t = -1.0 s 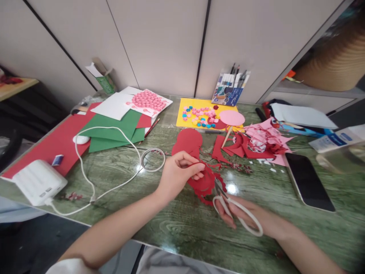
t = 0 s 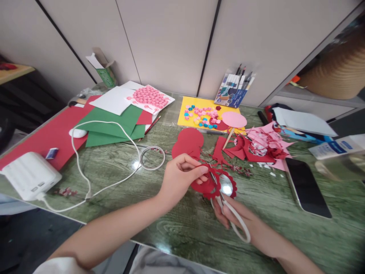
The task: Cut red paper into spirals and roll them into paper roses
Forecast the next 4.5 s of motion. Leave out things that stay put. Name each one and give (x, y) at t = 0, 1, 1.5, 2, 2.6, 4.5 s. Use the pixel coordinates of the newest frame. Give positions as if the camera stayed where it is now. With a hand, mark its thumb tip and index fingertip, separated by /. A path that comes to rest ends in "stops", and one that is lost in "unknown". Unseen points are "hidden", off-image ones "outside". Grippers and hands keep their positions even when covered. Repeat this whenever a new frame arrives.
white-handled scissors: (225, 204) (229, 199) (230, 203) (230, 204) (233, 214) hidden
red paper spiral cutout: (206, 181) (202, 179) (202, 183) (199, 185) (191, 195) (191, 189)
left hand: (208, 168)/(199, 168) (206, 168)/(204, 164) (207, 172)/(205, 168) (206, 174)/(205, 170) (201, 188)/(201, 183) (203, 182)/(201, 176)
right hand: (219, 205)/(219, 217) (224, 205)/(226, 216) (226, 206)/(225, 215) (227, 209)/(224, 216) (231, 222)/(227, 226) unknown

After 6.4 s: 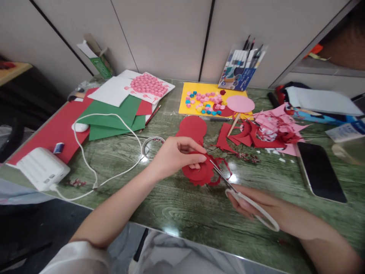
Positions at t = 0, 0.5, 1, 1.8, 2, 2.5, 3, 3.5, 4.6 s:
white-handled scissors: (238, 194) (238, 193) (235, 195) (237, 192) (242, 195) (256, 196) (254, 200) (237, 196) (230, 191)
red paper spiral cutout: (199, 170) (209, 167) (211, 172) (211, 170) (213, 171) (216, 169) (215, 168) (210, 170) (209, 171)
left hand: (207, 159)/(205, 155) (209, 154)/(205, 152) (211, 157)/(206, 156) (207, 155)/(202, 153) (210, 155)/(204, 152) (211, 155)/(203, 154) (208, 150)/(200, 149) (208, 154)/(202, 154) (212, 157)/(205, 157)
right hand: (236, 199)/(238, 213) (237, 196)/(231, 208) (232, 195)/(224, 207) (234, 195)/(226, 204) (239, 198)/(231, 208) (271, 204)/(240, 213) (272, 209)/(234, 214) (242, 201)/(221, 205) (231, 194)/(223, 203)

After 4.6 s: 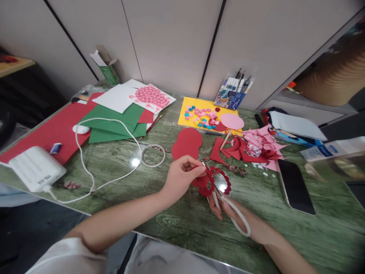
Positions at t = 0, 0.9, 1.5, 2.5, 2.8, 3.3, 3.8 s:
white-handled scissors: (221, 199) (226, 198) (226, 198) (227, 201) (227, 202) (228, 207) (227, 209)
red paper spiral cutout: (204, 180) (206, 178) (204, 178) (196, 179) (193, 180) (188, 186) (185, 189)
left hand: (207, 168)/(201, 167) (207, 168)/(203, 164) (207, 167)/(203, 163) (204, 167)/(201, 164) (202, 170)/(200, 167) (200, 178)/(199, 175) (198, 183)/(198, 180)
right hand: (221, 201)/(214, 210) (223, 199)/(222, 212) (223, 199)/(223, 212) (222, 204)/(223, 213) (223, 206)/(226, 217) (225, 214)/(222, 218) (226, 218)/(221, 218)

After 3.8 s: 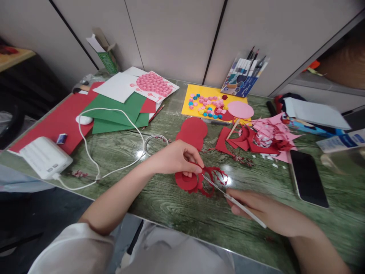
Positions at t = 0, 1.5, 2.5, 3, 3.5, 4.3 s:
white-handled scissors: (233, 199) (233, 190) (227, 189) (228, 187) stops
red paper spiral cutout: (189, 179) (210, 172) (208, 172) (208, 171) (206, 170) (200, 168)
left hand: (203, 173)/(203, 170) (215, 159)/(208, 155) (212, 158)/(206, 157) (213, 158)/(207, 156) (213, 158)/(210, 154) (208, 158)/(206, 154)
right hand: (232, 208)/(226, 208) (232, 192)/(226, 203) (222, 189)/(220, 200) (223, 189)/(222, 200) (226, 188)/(226, 200) (225, 191)/(228, 202)

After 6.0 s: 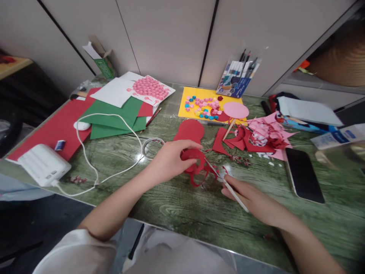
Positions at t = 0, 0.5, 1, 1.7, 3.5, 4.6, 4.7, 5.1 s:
white-handled scissors: (226, 184) (226, 186) (227, 189) (228, 193) (232, 193) (230, 189) stops
red paper spiral cutout: (193, 162) (193, 165) (195, 169) (192, 173) (196, 170) (205, 171) stops
left hand: (195, 161)/(203, 150) (199, 153)/(199, 152) (200, 158)/(200, 156) (200, 163)/(200, 162) (200, 161)/(200, 157) (209, 162)/(202, 159) stops

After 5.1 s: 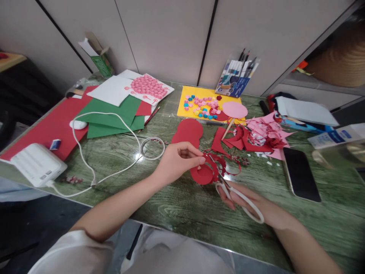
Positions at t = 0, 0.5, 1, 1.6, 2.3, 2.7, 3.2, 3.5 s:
left hand: (207, 161)/(201, 158) (207, 162)/(200, 158) (207, 161)/(200, 157) (206, 160)/(204, 152) (204, 159)/(205, 151) (205, 162)/(207, 155) (203, 160)/(204, 153) (203, 160)/(204, 153)
right hand: (227, 191)/(227, 202) (227, 193)/(230, 205) (224, 190)/(226, 202) (223, 189)/(223, 192) (225, 191)/(226, 197) (226, 189)/(226, 196) (225, 190)/(227, 198) (225, 192)/(226, 200)

